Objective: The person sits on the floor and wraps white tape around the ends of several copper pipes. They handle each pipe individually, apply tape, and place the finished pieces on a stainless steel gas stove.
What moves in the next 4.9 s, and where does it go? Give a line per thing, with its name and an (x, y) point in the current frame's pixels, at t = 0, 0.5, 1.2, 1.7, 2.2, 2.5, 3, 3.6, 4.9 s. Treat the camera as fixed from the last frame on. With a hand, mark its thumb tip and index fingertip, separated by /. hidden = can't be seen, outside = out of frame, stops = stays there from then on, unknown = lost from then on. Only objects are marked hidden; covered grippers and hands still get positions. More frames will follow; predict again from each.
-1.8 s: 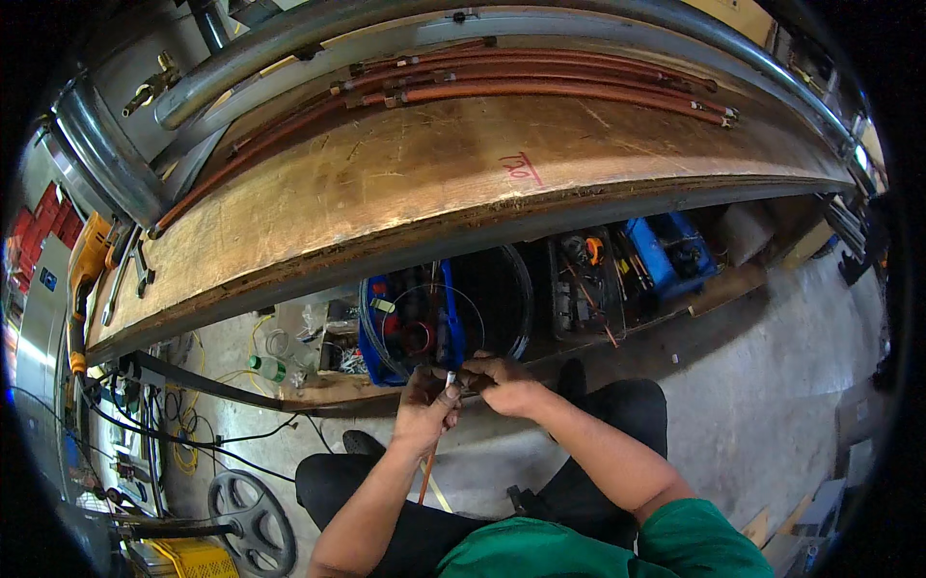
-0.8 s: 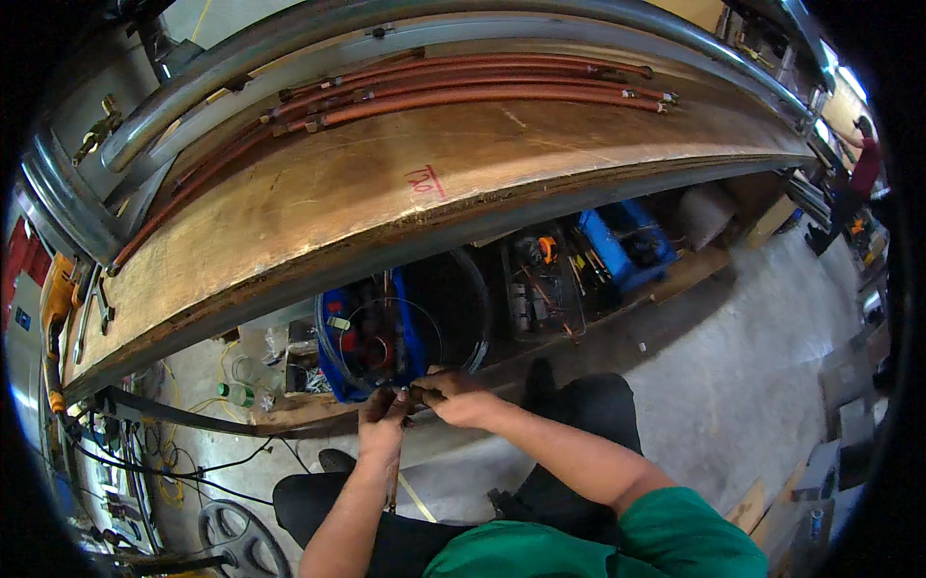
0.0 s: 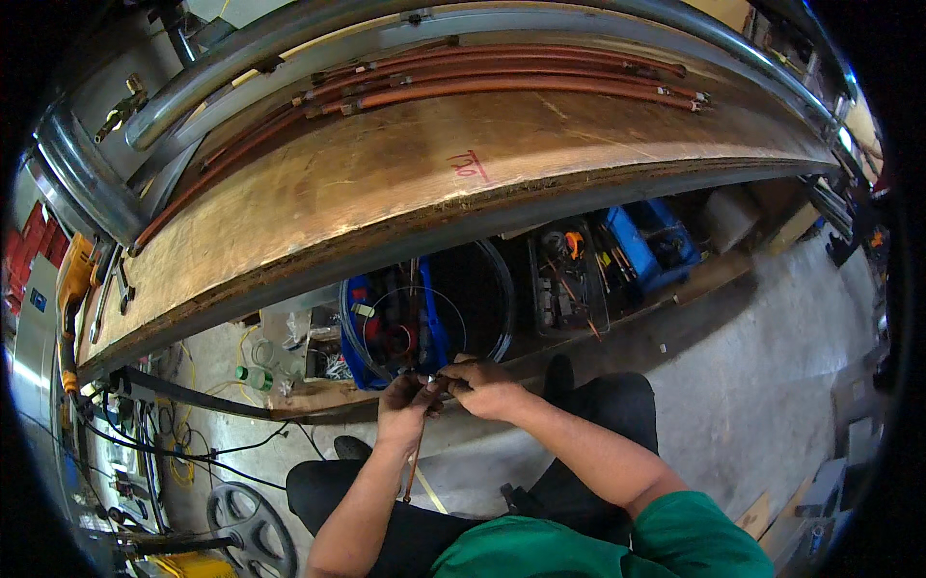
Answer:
short copper pipe with brass nuts: (415, 451) (414, 452) (412, 419) (413, 424) (408, 440) (412, 444) (410, 440) (410, 443) (411, 452)

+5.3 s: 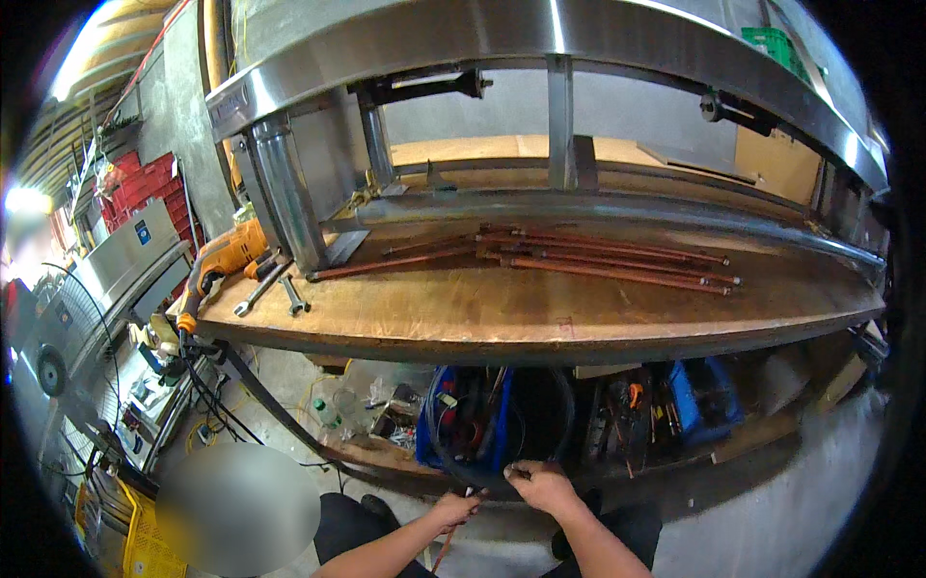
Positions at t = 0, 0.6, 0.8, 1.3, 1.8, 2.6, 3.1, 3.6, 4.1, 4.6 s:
short copper pipe with brass nuts: (449, 540) (413, 473) (404, 480) (476, 506) (500, 516) (483, 538) (483, 538) (423, 484) (398, 479) (383, 552)
roll of white thread seal tape: (518, 474) (481, 514) (487, 508) (488, 504) (499, 480) (513, 473) (503, 484) (497, 485) (486, 485) (458, 515)
left hand: (486, 494)/(475, 507) (371, 396)/(381, 394) (336, 407)/(348, 406) (474, 493)/(465, 459) (500, 521)/(499, 506) (501, 505)/(514, 507) (493, 517)/(502, 525) (349, 405)/(368, 404) (321, 455)/(340, 454) (444, 544)/(444, 516)
right hand: (505, 475)/(512, 467) (470, 538)/(470, 520) (476, 533)/(477, 515) (470, 524)/(466, 510) (481, 510)/(482, 490) (507, 515)/(496, 491) (498, 524)/(486, 503) (481, 509)/(477, 490) (478, 506)/(473, 496) (448, 540)/(448, 531)

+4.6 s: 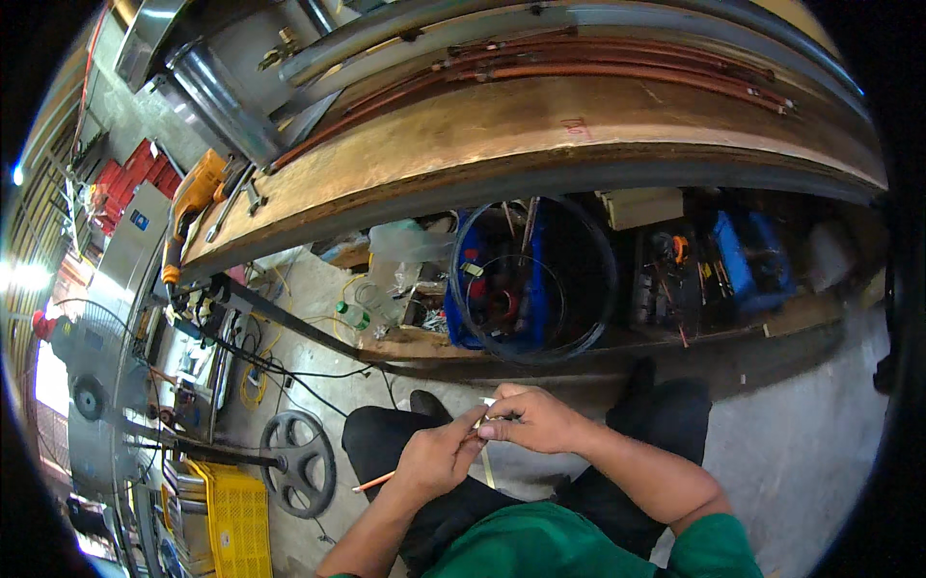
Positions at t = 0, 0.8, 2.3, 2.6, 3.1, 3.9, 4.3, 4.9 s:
short copper pipe with brass nuts: (415, 462) (466, 435) (503, 436) (511, 436) (506, 421) (506, 409) (502, 408) (510, 410)
roll of white thread seal tape: (493, 405) (516, 377) hidden hidden (545, 379) (530, 359) stops
left hand: (481, 443)/(478, 408) (500, 424)/(496, 378) (537, 398)/(537, 392) (542, 392)/(541, 393) (523, 377)/(527, 386) (520, 393)/(515, 377) (510, 390)/(513, 375) (518, 390)/(521, 382)
right hand: (484, 438)/(484, 425) (509, 413)/(501, 397) (536, 402)/(512, 373) (544, 407)/(517, 375) (539, 393)/(527, 366) (529, 386)/(521, 367) (532, 387)/(522, 372) (529, 389)/(523, 378)

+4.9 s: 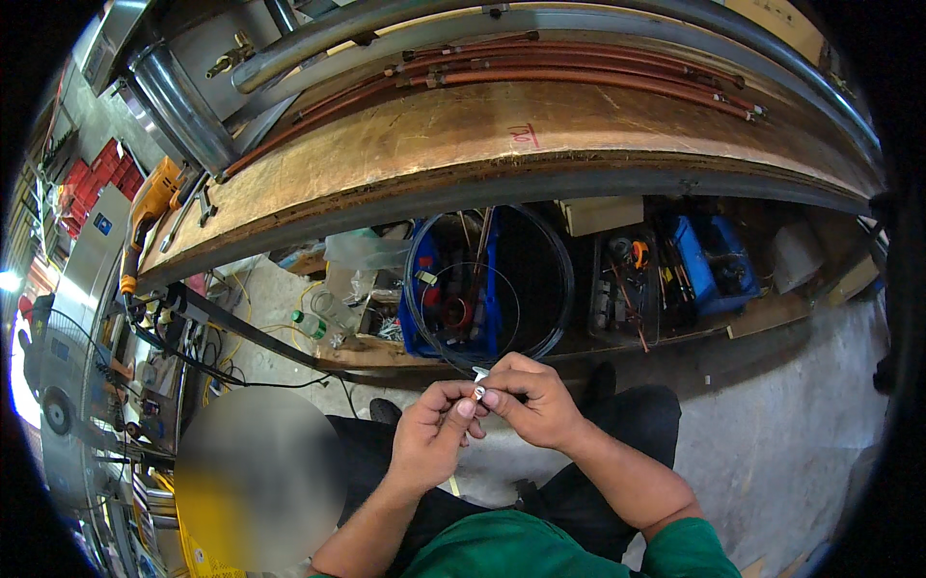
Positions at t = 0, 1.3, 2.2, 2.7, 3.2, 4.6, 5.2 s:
short copper pipe with brass nuts: (464, 422) (461, 423) (442, 465) (448, 433) (435, 461) (445, 448) (443, 440)

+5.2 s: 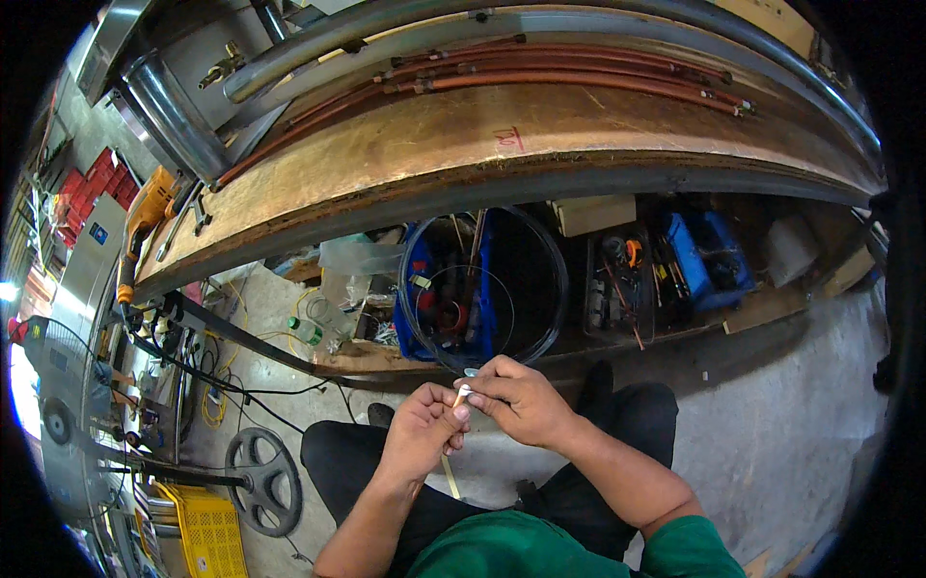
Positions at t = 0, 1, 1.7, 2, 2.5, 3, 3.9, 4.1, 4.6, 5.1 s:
short copper pipe with brass nuts: (440, 442) (434, 454) (436, 454) (436, 454) (437, 472) (444, 469) (439, 452) (445, 468) (441, 469) (447, 476)

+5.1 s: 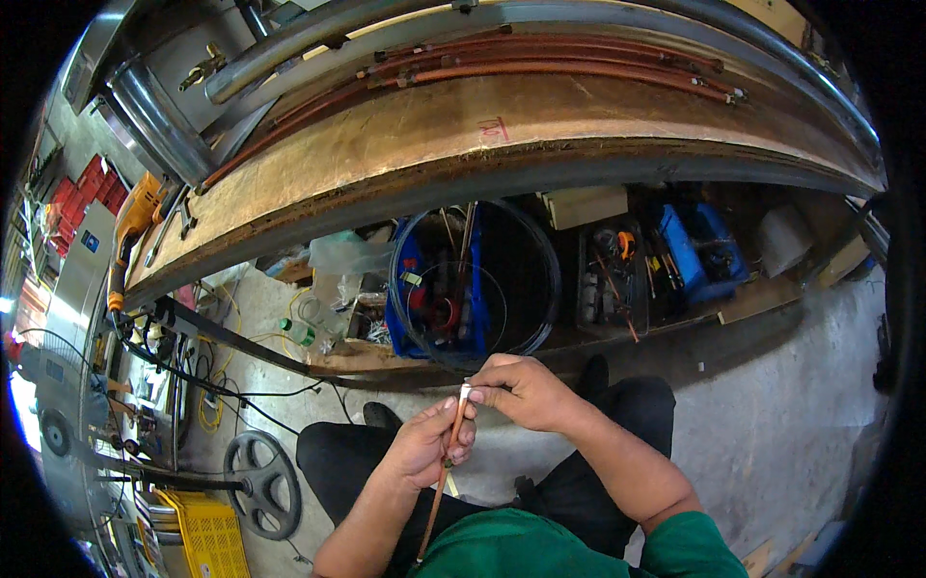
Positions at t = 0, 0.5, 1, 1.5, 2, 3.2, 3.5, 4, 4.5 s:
short copper pipe with brass nuts: (443, 475) (445, 473) (460, 424) (406, 413) (421, 416) (469, 436) (489, 400) (485, 394) (507, 368)
roll of white thread seal tape: hidden hidden hidden (445, 473) (422, 101) stops
left hand: (447, 397)/(468, 413) (449, 396)/(468, 409) (483, 376)/(469, 376) (389, 319)/(390, 325) (396, 338)/(400, 335) (435, 361)/(438, 350) (469, 379)/(474, 366) (484, 373)/(495, 383) (507, 362)/(509, 380)
right hand: (473, 397)/(467, 388) (473, 395)/(466, 388) (488, 381)/(484, 373) (457, 467)/(448, 457) (416, 127)/(407, 81) (448, 375)/(442, 381) (468, 352)/(461, 355) (491, 321)/(478, 325) (536, 292)/(518, 302)

